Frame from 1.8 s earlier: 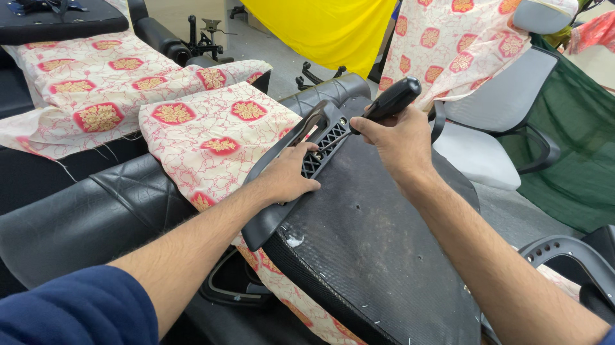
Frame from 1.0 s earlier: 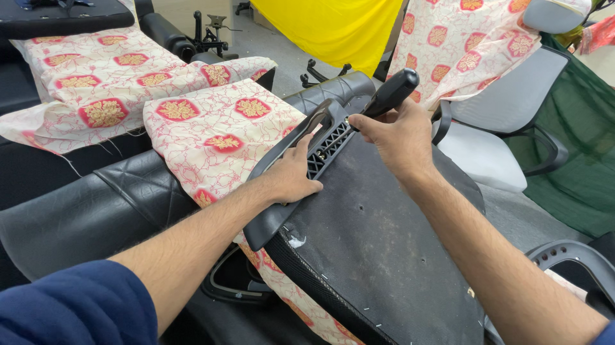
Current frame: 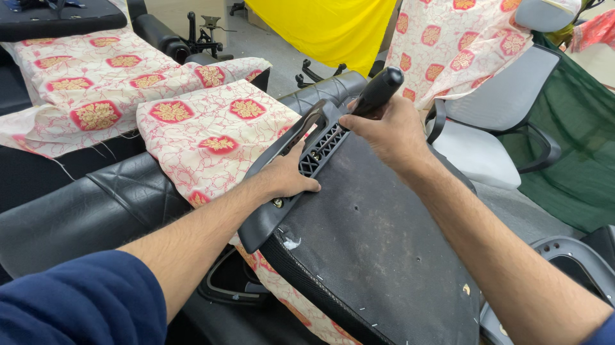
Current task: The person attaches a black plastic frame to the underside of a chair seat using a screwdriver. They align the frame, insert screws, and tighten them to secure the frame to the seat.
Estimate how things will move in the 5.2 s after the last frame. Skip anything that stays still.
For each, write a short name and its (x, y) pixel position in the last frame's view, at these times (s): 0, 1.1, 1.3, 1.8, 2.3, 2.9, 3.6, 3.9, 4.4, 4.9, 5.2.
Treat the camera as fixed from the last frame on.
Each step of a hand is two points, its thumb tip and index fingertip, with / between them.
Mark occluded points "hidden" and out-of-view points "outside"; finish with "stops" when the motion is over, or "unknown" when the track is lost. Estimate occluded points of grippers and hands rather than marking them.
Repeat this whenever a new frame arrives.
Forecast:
left hand: (316, 191)/(297, 139) (330, 179)/(298, 141) (328, 179)/(299, 142) (328, 178)/(303, 130) (329, 180)/(304, 138) (328, 177)/(306, 128) (325, 184)/(313, 134) (325, 182)/(304, 136) (332, 183)/(311, 125) (322, 188)/(301, 141) (328, 182)/(309, 137)

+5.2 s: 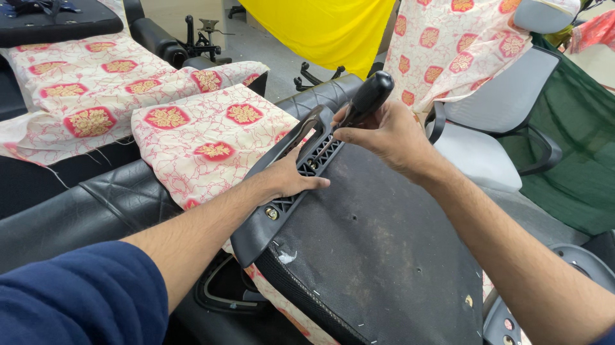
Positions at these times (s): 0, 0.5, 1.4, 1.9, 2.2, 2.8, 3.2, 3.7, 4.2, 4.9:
black-handled screwdriver: (361, 104) (363, 98) (369, 99) (363, 99) (368, 100) (367, 105) (373, 106) (381, 112) (368, 115) (369, 104)
black plastic lattice armrest frame: (292, 174) (290, 173) (293, 175) (292, 175) (292, 174) (289, 174) (292, 172) (292, 169) (284, 171) (278, 173)
black chair seat: (373, 237) (373, 237) (373, 237) (373, 237) (373, 237) (373, 237) (373, 237) (377, 227) (378, 218) (388, 216)
left hand: (327, 186)/(307, 140) (321, 169)/(300, 169) (323, 171)/(303, 180) (322, 170)/(301, 177) (322, 169)/(302, 176) (321, 168)/(301, 170) (322, 167)/(306, 173) (312, 140)/(308, 167) (320, 141)/(305, 163) (314, 142)/(289, 165)
right hand: (339, 137)/(340, 125) (335, 123)/(344, 122) (342, 125)/(351, 122) (339, 132)/(340, 119) (341, 127)/(346, 121) (339, 134)/(342, 123) (345, 132)/(348, 124) (353, 127)/(360, 127) (346, 138)/(345, 126) (343, 126)/(341, 110)

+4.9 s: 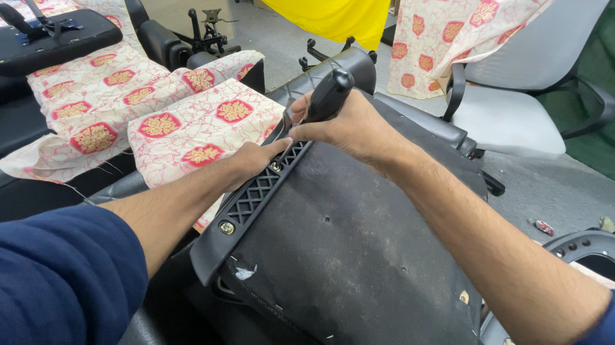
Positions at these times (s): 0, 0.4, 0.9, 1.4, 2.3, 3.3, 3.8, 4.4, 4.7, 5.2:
left hand: (289, 143)/(272, 168) (287, 144)/(271, 169) (295, 146)/(275, 167) (296, 148)/(277, 164) (293, 143)/(277, 147) (292, 146)/(277, 166) (296, 145)/(272, 163) (295, 144)/(277, 163) stops
right hand: (292, 135)/(293, 115) (291, 134)/(291, 116) (294, 142)/(292, 119) (297, 143)/(295, 117) (289, 131)/(300, 124) (290, 144)/(289, 127) (297, 132)/(305, 123) (301, 131)/(314, 123) (297, 141)/(293, 122) (292, 141)/(287, 126)

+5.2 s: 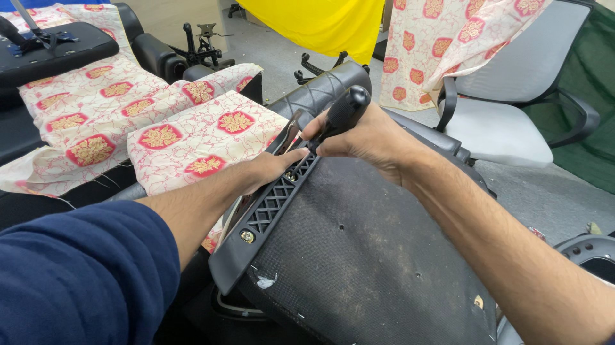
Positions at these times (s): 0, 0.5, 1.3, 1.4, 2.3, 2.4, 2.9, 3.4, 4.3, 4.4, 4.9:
black-handled screwdriver: (339, 117) (344, 116) (349, 104) (350, 105) (313, 172) (312, 171) (311, 176) (300, 172) (282, 176) (287, 171) (298, 167)
black plastic lattice armrest frame: (275, 188) (275, 187) (275, 188) (275, 189) (271, 186) (272, 186) (270, 183) (267, 184) (265, 197) (264, 196) (262, 190)
black chair seat: (366, 237) (366, 236) (368, 238) (368, 238) (369, 242) (367, 244) (352, 251) (359, 251) (373, 247) (371, 247) (341, 267)
left hand: (308, 154)/(288, 172) (308, 152)/(287, 172) (307, 152)/(288, 173) (307, 152)/(286, 173) (247, 240)/(243, 224) (253, 239)/(247, 225) (260, 232)/(248, 231) (260, 233)/(251, 230) (258, 236)/(249, 230) (260, 236)/(248, 231) (257, 237)/(244, 234)
right hand: (316, 150)/(309, 134) (318, 149)/(312, 124) (320, 135)/(324, 127) (319, 137)/(320, 123) (282, 200)/(285, 186) (279, 200)/(282, 184) (280, 205)/(286, 189) (275, 209)/(274, 192) (261, 211)/(256, 184) (264, 209)/(273, 191) (270, 203)/(278, 189)

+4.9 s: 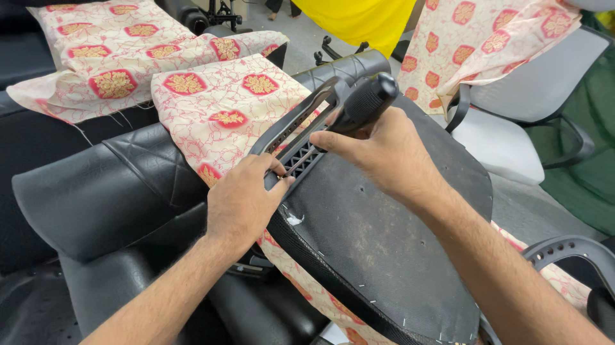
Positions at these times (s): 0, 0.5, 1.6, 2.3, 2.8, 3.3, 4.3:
black chair seat: (381, 207) (361, 212) (367, 210) stops
left hand: (290, 180)/(276, 176) (284, 182)/(278, 174) (289, 182)/(280, 175) (293, 182)/(279, 176) (293, 184)/(280, 176) (291, 183)/(286, 176) (294, 181)/(289, 174)
right hand: (320, 142)/(326, 133) (320, 141)/(330, 127) (315, 144)/(321, 130) (320, 150)/(324, 123) (330, 151)/(327, 116) (326, 144)/(329, 115) (326, 134)/(335, 124)

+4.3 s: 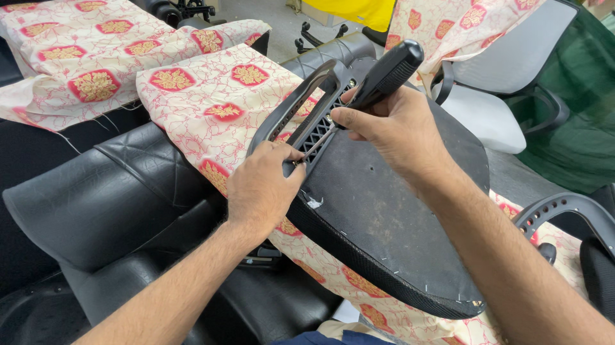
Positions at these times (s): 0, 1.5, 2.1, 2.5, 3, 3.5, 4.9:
black-handled screwdriver: (373, 87) (369, 88) (371, 89) (374, 87) (374, 86) (372, 96) (369, 172)
right hand: (338, 115)/(345, 104) (343, 119)/(343, 87) (342, 119)/(343, 89) (339, 119)/(344, 93) (341, 117)/(347, 96) (340, 124)/(334, 96) (347, 170)/(359, 172)

